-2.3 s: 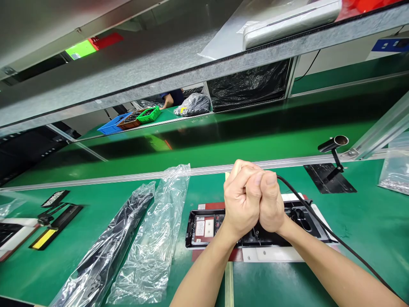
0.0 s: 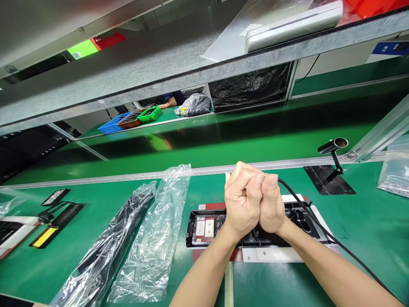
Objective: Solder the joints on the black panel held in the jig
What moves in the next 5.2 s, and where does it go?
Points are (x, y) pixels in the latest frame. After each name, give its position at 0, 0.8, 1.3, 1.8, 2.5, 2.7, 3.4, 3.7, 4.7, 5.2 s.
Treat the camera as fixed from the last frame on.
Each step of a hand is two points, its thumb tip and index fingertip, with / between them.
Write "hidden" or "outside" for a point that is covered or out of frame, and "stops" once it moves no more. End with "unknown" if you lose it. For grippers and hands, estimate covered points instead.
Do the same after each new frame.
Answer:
right hand: (266, 176)/(239, 198) (266, 175)/(250, 200) (268, 174)/(250, 199) (268, 174)/(249, 198) stops

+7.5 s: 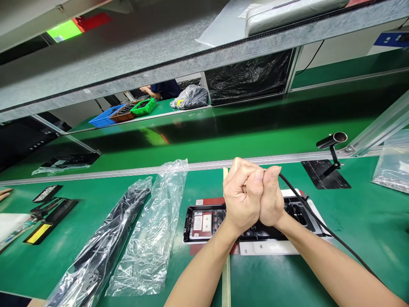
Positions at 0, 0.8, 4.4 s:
left hand: (262, 171)/(266, 182) (261, 171)/(266, 182) (222, 180)/(223, 163)

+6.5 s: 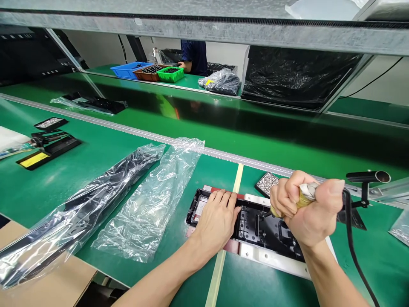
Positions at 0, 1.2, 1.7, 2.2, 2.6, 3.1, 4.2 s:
right hand: (341, 174)/(296, 202) (332, 170)/(294, 202) (335, 172)/(295, 204) (339, 174)/(298, 205) (339, 174)/(298, 205) (343, 175)/(299, 205) (338, 174)/(297, 205)

